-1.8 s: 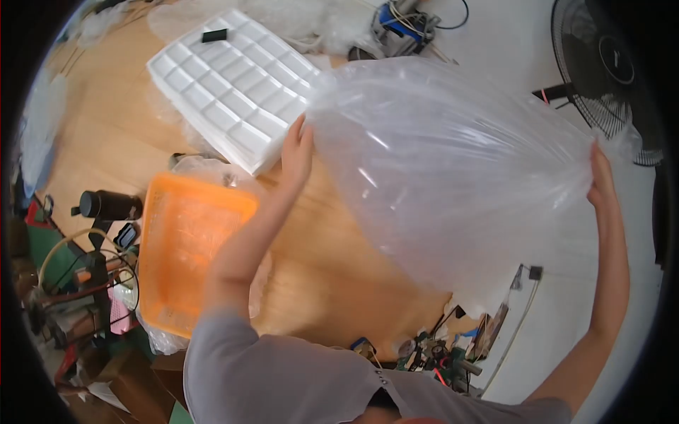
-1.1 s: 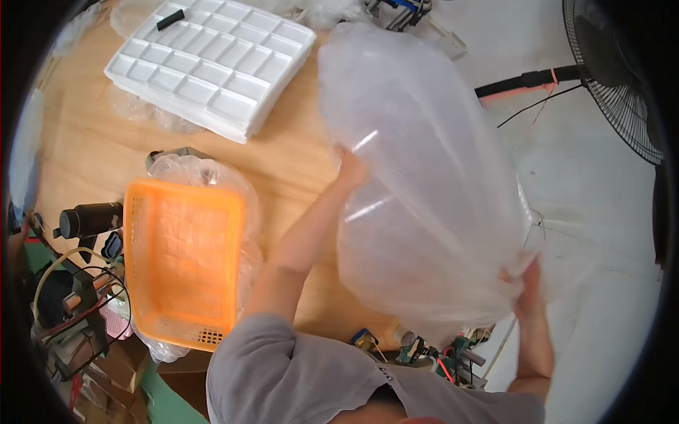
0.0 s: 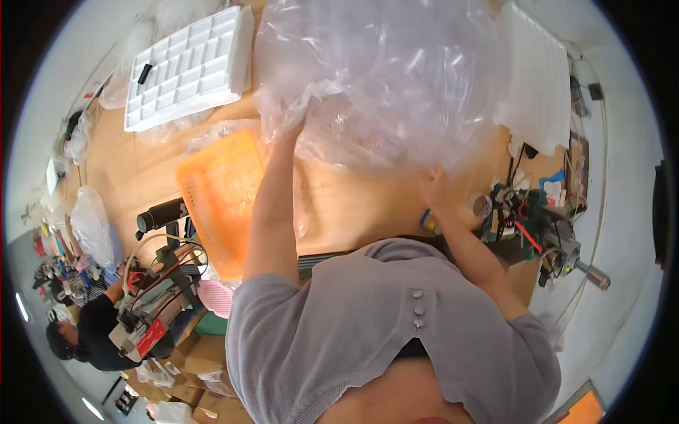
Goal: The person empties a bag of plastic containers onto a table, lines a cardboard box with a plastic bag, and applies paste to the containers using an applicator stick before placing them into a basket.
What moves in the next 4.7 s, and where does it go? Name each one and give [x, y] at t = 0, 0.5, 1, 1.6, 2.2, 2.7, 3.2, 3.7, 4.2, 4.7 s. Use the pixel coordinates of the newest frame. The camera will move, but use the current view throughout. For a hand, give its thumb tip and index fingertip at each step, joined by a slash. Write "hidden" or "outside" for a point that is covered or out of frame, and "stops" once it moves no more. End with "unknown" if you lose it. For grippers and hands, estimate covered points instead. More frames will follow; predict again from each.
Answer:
large clear bag of plastic containers: [380, 79] [375, 103] [372, 106] [342, 98] stops
orange plastic basket: [221, 204] [221, 204] [221, 204] [221, 204] [221, 204] [238, 223] [250, 200] [257, 213] stops
clear plastic liner bag: [223, 130] [223, 130] [223, 130] [223, 130] [254, 266] [240, 243] [282, 367] [327, 394] [344, 347] [342, 350]
left hand: [294, 90]/[270, 75] [304, 131]/[293, 123] [312, 184]/[303, 176] [317, 208]/[306, 195] [245, 281]/[257, 297] [225, 342]/[218, 332] outside outside [374, 412]/[370, 406] [374, 409]/[372, 405]
right hand: [425, 176]/[439, 164] [434, 172]/[442, 165] [454, 144]/[457, 138] [452, 173]/[455, 163] [294, 234]/[300, 228] [290, 230]/[286, 232] [294, 209]/[293, 202] [310, 263]/[310, 259] [306, 319]/[314, 306] [292, 330]/[296, 332]

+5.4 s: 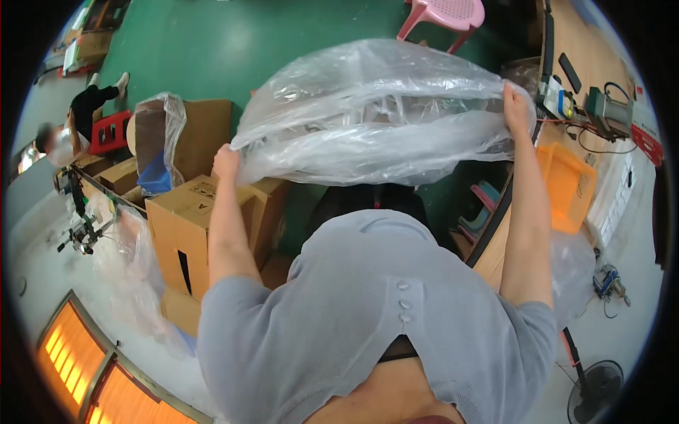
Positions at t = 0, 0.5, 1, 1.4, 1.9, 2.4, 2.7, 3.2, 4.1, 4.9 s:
clear plastic liner bag: [371, 117] [358, 94] [379, 138] [367, 108] [362, 92] [381, 76] [356, 85] [357, 93] [345, 83] [336, 74]
open cardboard box: [355, 122] [355, 122] [355, 122] [355, 122] [355, 122] [355, 122] [355, 122] [355, 122] [355, 122] [350, 108]
left hand: [236, 144]/[231, 150] [185, 166]/[182, 161] [260, 223]/[260, 221] [262, 125]/[259, 120] [312, 118]/[305, 107] [359, 107]/[361, 109] [252, 153]/[250, 151] [310, 146]/[315, 139] [245, 99]/[243, 101] [274, 165]/[272, 165]
right hand: [506, 85]/[503, 98] [526, 67]/[526, 91] [496, 159]/[504, 168] [447, 101]/[452, 117] [451, 141]/[460, 157] [408, 91]/[413, 104] [414, 89]/[427, 88] [436, 106]/[445, 102] [443, 60]/[440, 56] [437, 97]/[431, 85]

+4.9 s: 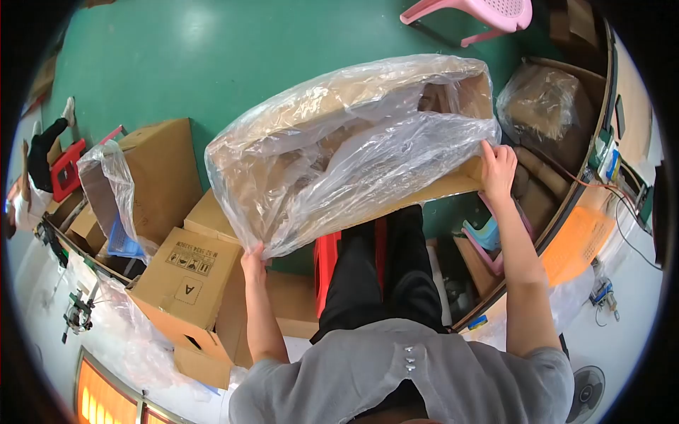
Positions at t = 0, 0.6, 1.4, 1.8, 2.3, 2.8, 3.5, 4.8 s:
clear plastic liner bag: [350, 148] [371, 181] [378, 170] [461, 200] [446, 200] [483, 222] [518, 225] [518, 225]
open cardboard box: [355, 154] [368, 181] [367, 168] [421, 178] [424, 184] [474, 225] [505, 238] [505, 238]
red plastic stool: [348, 265] [348, 265] [348, 265] [348, 265] [407, 321] [389, 326] [380, 336] [363, 328]
left hand: [261, 244]/[257, 239] [266, 256]/[275, 244] [303, 205]/[308, 197] [381, 222]/[386, 216] [380, 214]/[381, 211] [409, 234]/[410, 226] [504, 332]/[505, 331] [499, 322]/[500, 323]
right hand: [489, 158]/[485, 142] [494, 208]/[493, 201] [472, 176]/[476, 169] [467, 239]/[466, 233] [444, 325]/[443, 319] [409, 348]/[407, 345] [407, 349]/[403, 346] [399, 322]/[395, 318]

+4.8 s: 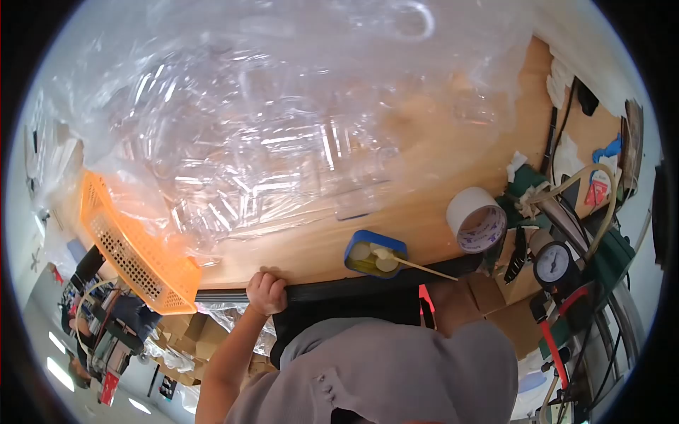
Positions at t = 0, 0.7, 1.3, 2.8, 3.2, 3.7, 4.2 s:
red plastic stool: [426, 305] hidden hidden [337, 259] stops
wooden applicator stick: [416, 265] [416, 265] [416, 265] [416, 265] [411, 255] [416, 275] [381, 274]
bunch of clear plastic containers: hidden hidden hidden hidden [218, 235] [192, 182] [190, 187]
left hand: [282, 287]/[283, 282] [275, 293]/[273, 292] outside [218, 280]/[204, 276] [223, 298]/[209, 290] [224, 242]/[197, 231] [229, 246]/[205, 237]
right hand: [438, 259]/[436, 258] [433, 218]/[429, 216] [429, 251]/[426, 245] [431, 302]/[439, 301] [433, 287]/[431, 283] [434, 308]/[432, 302] [399, 314]/[398, 306]

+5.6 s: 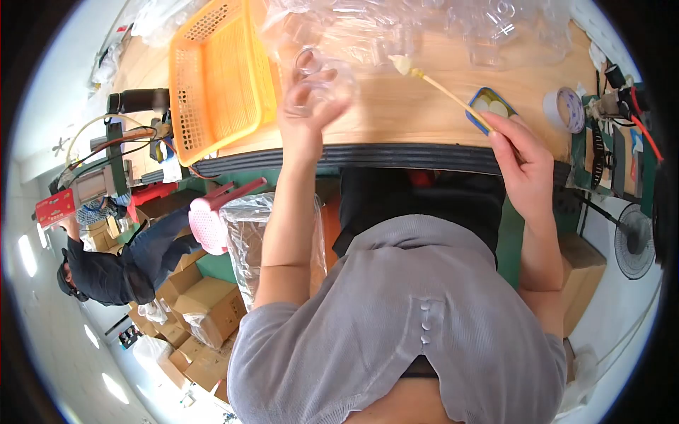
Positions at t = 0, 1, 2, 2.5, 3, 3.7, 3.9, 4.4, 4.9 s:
wooden applicator stick: [446, 92] [391, 115] [460, 125] [447, 117] [440, 119] [421, 120] [432, 126] [485, 142] [483, 138]
bunch of clear plastic containers: [320, 85] [323, 88] [213, 94] hidden hidden hidden hidden hidden hidden
bunch of clear plastic containers: hidden hidden [302, 26] [375, 109] [319, 83] [215, 109] hidden hidden hidden
bunch of clear plastic containers: hidden hidden hidden hidden hidden hidden hidden [372, 61] [387, 37]
left hand: [343, 97]/[336, 78] [291, 103]/[330, 66] [322, 39]/[306, 20] [362, 125]/[391, 75] [335, 89]/[327, 56] [248, 88]/[211, 95] [257, 82]/[219, 78] [389, 59]/[374, 48] [375, 19]/[378, 24]
right hand: [491, 137]/[483, 120] [447, 149]/[433, 130] [492, 168]/[487, 153] [496, 144]/[488, 130] [491, 160]/[484, 145] [470, 162]/[462, 146] [474, 163]/[468, 148] [507, 184]/[504, 169] [507, 183]/[504, 167]

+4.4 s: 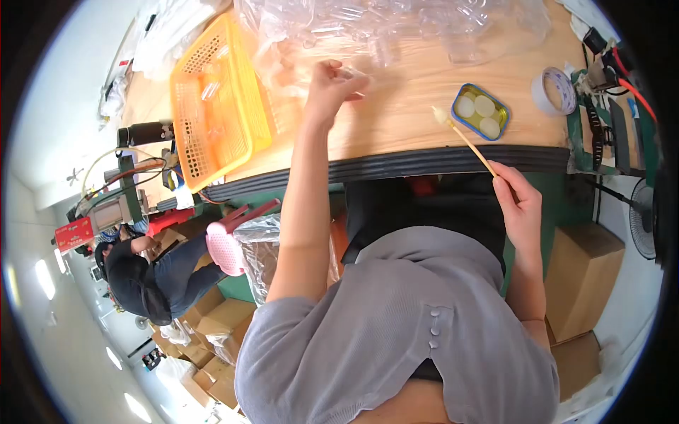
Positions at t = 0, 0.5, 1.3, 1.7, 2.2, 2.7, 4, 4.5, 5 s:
wooden applicator stick: [466, 140] [461, 136] [427, 126] [407, 139] [424, 134] [470, 148] [385, 138] [398, 141] [455, 149]
bunch of clear plastic containers: [350, 77] [363, 51] [356, 118] [337, 121] hidden hidden hidden hidden hidden
bunch of clear plastic containers: hidden hidden hidden hidden hidden [340, 16] [316, 116] [214, 141] hidden
left hand: [364, 73]/[351, 64] [347, 36]/[352, 39] [342, 121]/[337, 108] [337, 116]/[328, 106] [233, 110]/[215, 109] [358, 38]/[363, 5] [296, 134]/[319, 69] [252, 104]/[236, 89] [305, 42]/[289, 41]
right hand: [496, 179]/[491, 164] [494, 178]/[488, 162] [480, 156]/[470, 140] [464, 175]/[452, 159] [472, 163]/[462, 149] [503, 187]/[497, 172] [440, 166]/[428, 150] [449, 171]/[439, 157] [488, 186]/[482, 171]

